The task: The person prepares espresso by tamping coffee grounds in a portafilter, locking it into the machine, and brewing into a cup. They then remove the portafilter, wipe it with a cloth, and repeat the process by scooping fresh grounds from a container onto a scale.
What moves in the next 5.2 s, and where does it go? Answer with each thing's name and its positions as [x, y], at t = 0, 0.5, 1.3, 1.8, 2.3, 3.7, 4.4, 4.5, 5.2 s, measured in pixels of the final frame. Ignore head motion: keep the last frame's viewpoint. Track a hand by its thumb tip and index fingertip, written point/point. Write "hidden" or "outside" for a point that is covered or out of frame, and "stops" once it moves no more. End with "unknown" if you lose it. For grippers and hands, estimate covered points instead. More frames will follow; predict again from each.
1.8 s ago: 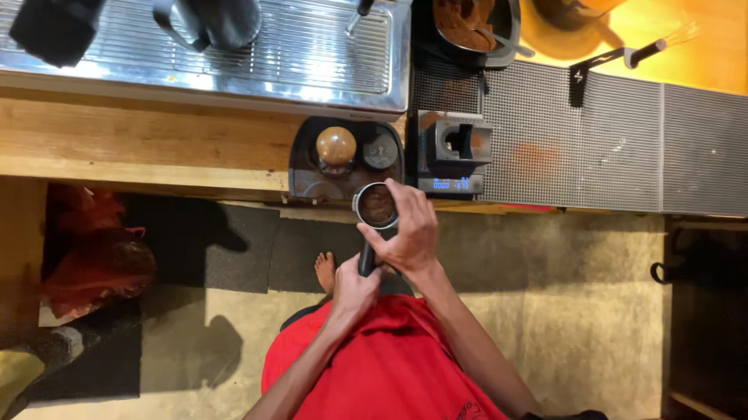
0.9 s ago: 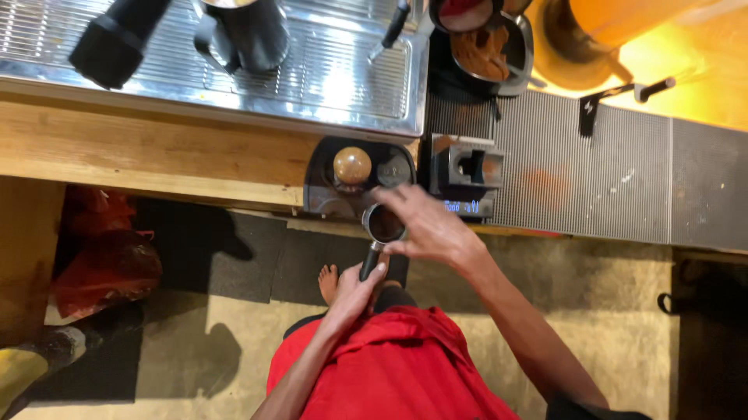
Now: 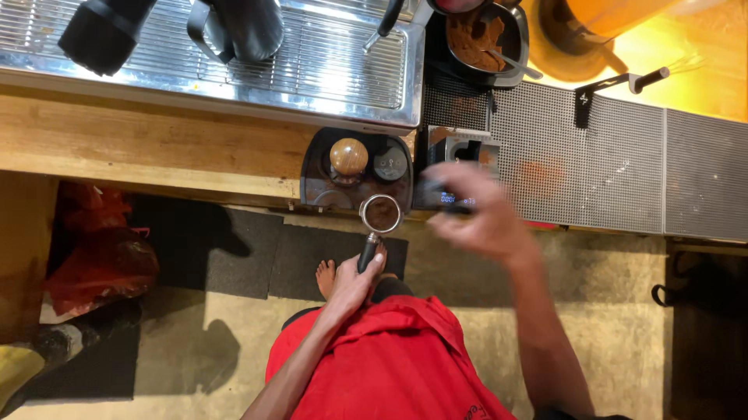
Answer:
black-handled portafilter: [374, 232] [376, 232] [371, 235] [371, 236] [372, 234] [326, 231] [325, 234] [325, 237] [312, 246]
metal dosing ring: [442, 194] [514, 182] stops
round black coffee distributor: [390, 163] [390, 163] [389, 208] [374, 211] [377, 207] [378, 169] stops
wooden-handled tamper: [348, 157] [348, 157] [348, 157] [348, 157] [348, 157] [334, 203] hidden hidden hidden
left hand: [377, 263]/[373, 281] [385, 264]/[380, 288] [382, 261]/[378, 284] [380, 259]/[376, 281] [382, 258]/[377, 279] [337, 250]/[331, 284] [341, 252]/[339, 273] [340, 254]/[340, 273] [330, 281]/[314, 306]
right hand: [433, 228]/[430, 181] [438, 183]/[434, 170] [397, 232]/[377, 203] [391, 229]/[372, 229] [370, 232]/[389, 205] [351, 223]/[337, 200] [324, 226]/[325, 217] [319, 228]/[318, 221] [327, 170]/[325, 167]

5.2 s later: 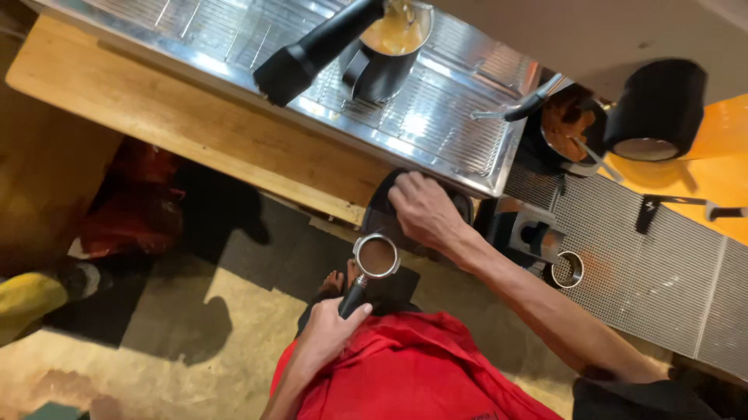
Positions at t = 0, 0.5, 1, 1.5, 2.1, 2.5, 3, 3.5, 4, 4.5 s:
black-handled portafilter: [365, 276] [271, 247] outside outside outside outside stops
dark metal pitcher: [388, 58] [388, 58] [388, 58] [388, 58] [388, 58] [378, 61] [336, 42] outside outside outside
left hand: [369, 313]/[347, 332] [288, 305]/[263, 313] outside outside outside outside outside outside outside outside
right hand: [401, 211]/[402, 208] [312, 187]/[300, 173] [81, 51]/[98, 62] outside outside [336, 76]/[381, 85] [312, 55]/[328, 60] [202, 0]/[213, 46] [182, 14]/[205, 41] [362, 116]/[323, 107]

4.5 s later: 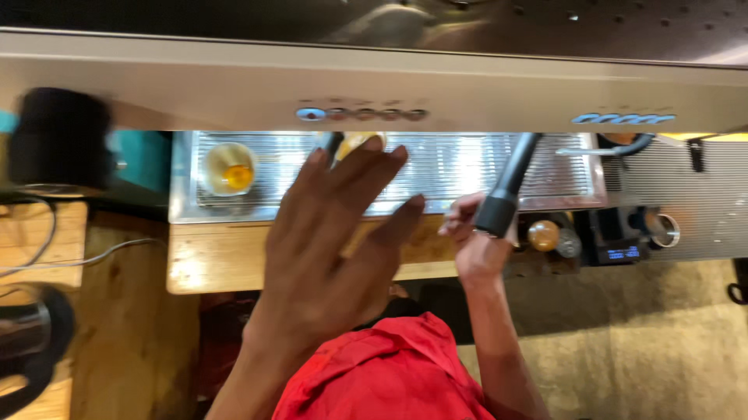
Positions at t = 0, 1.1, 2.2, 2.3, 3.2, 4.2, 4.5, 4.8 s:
black-handled portafilter: [511, 181] [369, 411] outside outside outside outside outside outside
left hand: [391, 239]/[422, 212] outside outside outside outside outside outside outside
right hand: [508, 210]/[466, 214] [410, 419]/[407, 405] outside outside outside outside outside outside

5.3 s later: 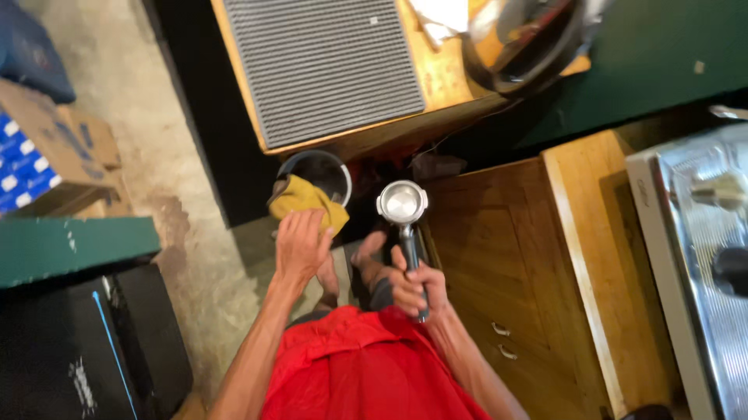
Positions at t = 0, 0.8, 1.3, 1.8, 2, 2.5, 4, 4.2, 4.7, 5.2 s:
black-handled portafilter: [407, 231] outside outside outside outside outside outside stops
left hand: [336, 233]/[326, 214] outside outside outside outside outside outside outside outside/[471, 414] outside
right hand: [409, 282]/[404, 271] outside outside outside outside outside outside outside outside outside

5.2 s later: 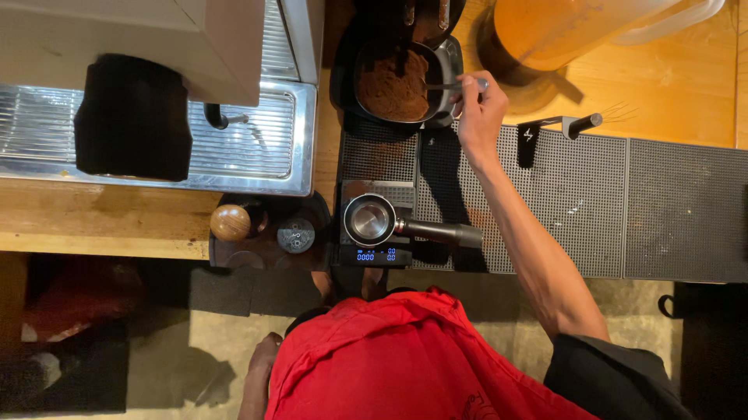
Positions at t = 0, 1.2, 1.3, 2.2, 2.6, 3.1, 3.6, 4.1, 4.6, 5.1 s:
metal spoon: [444, 86] [407, 227] [397, 233] [509, 76] [453, 102] [475, 112] [440, 223] [437, 257] [447, 89] [466, 93]
left hand: [292, 349]/[284, 346] [285, 324]/[283, 328] [284, 323]/[284, 328] [291, 325]/[288, 330] [297, 352]/[300, 351] [297, 346]/[293, 346] [288, 339]/[287, 341] [284, 344]/[282, 347] [290, 348]/[288, 344] [294, 334]/[288, 337]
right hand: [470, 83]/[456, 91] [458, 245]/[444, 239] [435, 273]/[421, 262] [540, 86]/[527, 82] [466, 97]/[455, 100] [507, 114]/[496, 114] [487, 226]/[475, 222] [476, 280]/[464, 271] [466, 93]/[454, 86] [499, 102]/[488, 99]

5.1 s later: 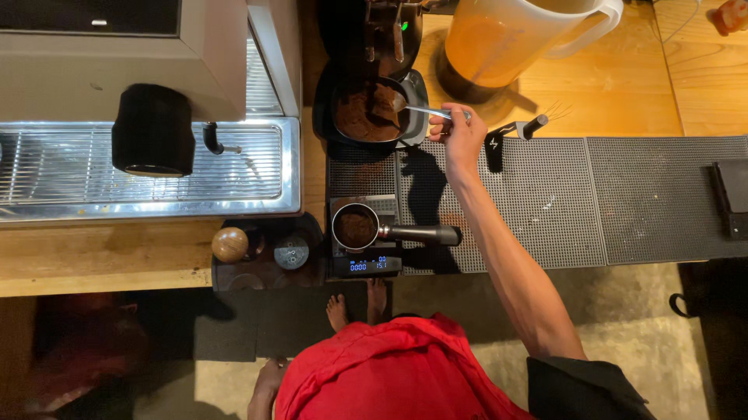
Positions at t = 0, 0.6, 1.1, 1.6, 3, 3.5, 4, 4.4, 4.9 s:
metal spoon: [422, 110] [417, 162] [399, 229] [418, 215] [408, 225] [421, 219] [400, 234] [418, 224] [412, 109]
right hand: [454, 116]/[444, 115] [463, 170]/[447, 168] [444, 248]/[428, 241] [467, 224]/[452, 223] [455, 244]/[444, 237] [476, 238]/[460, 232] [449, 268]/[436, 261] [469, 237]/[453, 230] [439, 115]/[427, 111]

